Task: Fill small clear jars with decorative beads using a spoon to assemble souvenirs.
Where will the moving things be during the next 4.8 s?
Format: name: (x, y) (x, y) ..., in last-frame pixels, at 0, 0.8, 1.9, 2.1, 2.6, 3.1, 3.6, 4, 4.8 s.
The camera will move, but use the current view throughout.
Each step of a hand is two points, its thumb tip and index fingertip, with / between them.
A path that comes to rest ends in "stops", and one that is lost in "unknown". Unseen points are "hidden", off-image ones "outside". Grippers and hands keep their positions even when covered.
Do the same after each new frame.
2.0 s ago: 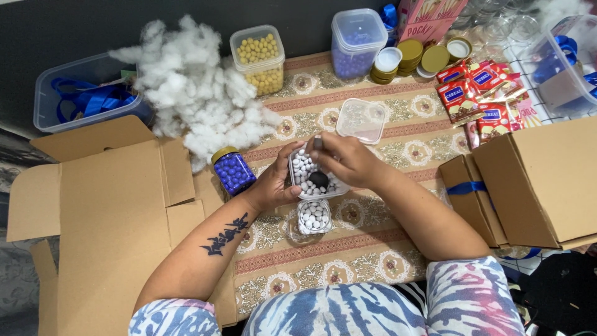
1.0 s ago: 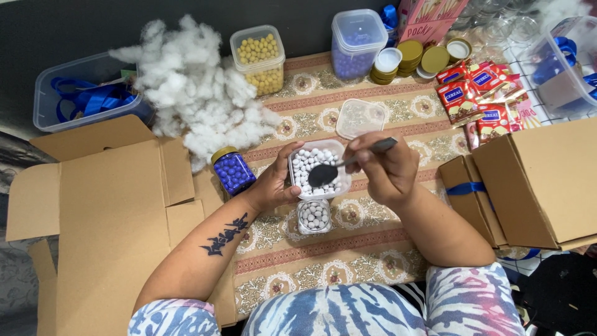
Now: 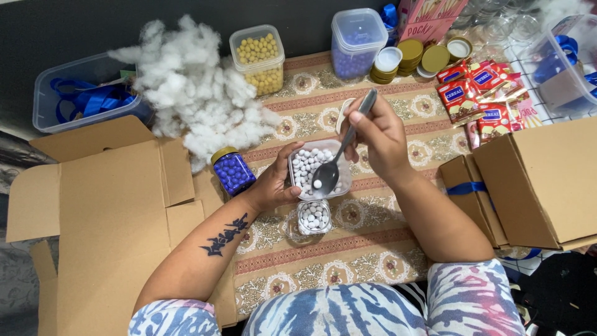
metal spoon: (340, 150) (318, 165) (331, 157) (314, 174) (335, 144) (342, 159) (320, 162) (337, 140) (317, 168)
right hand: (356, 115)/(347, 113) (317, 146)/(315, 152) (335, 147)/(331, 148) (308, 163)/(314, 163) (348, 110)/(342, 108) (366, 147)/(351, 144) (320, 142)/(315, 144) (351, 106)/(346, 104) (314, 158)/(312, 154)

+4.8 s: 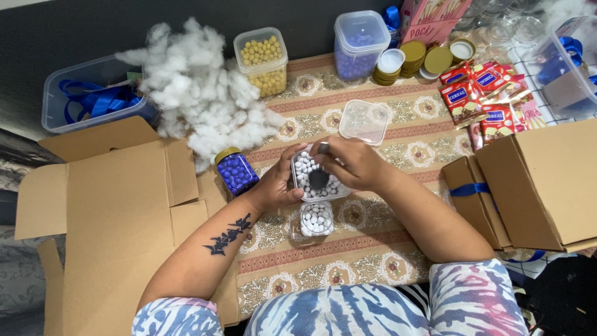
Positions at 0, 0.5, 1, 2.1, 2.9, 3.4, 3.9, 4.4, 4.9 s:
metal spoon: (320, 169) (333, 149) (343, 143) (319, 174) (341, 169) (319, 178) (340, 142) (339, 168) (319, 176)
right hand: (318, 160)/(315, 155) (340, 120)/(334, 120) (357, 108)/(352, 104) (313, 161)/(316, 163) (355, 147)/(347, 147) (313, 168)/(315, 168) (350, 113)/(342, 113) (348, 143)/(339, 146) (311, 170)/(318, 168)

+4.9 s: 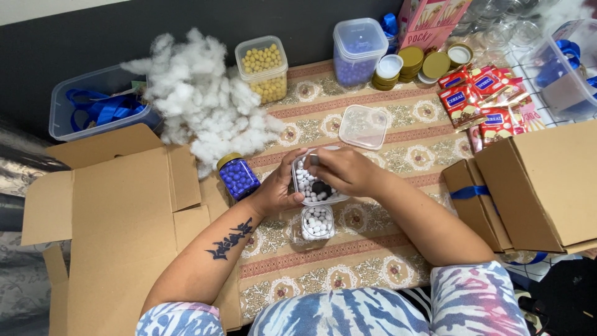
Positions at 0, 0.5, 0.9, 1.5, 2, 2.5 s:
metal spoon: (318, 179) (337, 148) (337, 173) (321, 176) (342, 146) (344, 166)
right hand: (309, 173)/(317, 171) (347, 118)/(341, 116) (348, 149)/(338, 152) (314, 159)/(318, 163) (354, 113)/(348, 111) (358, 152)/(349, 148)

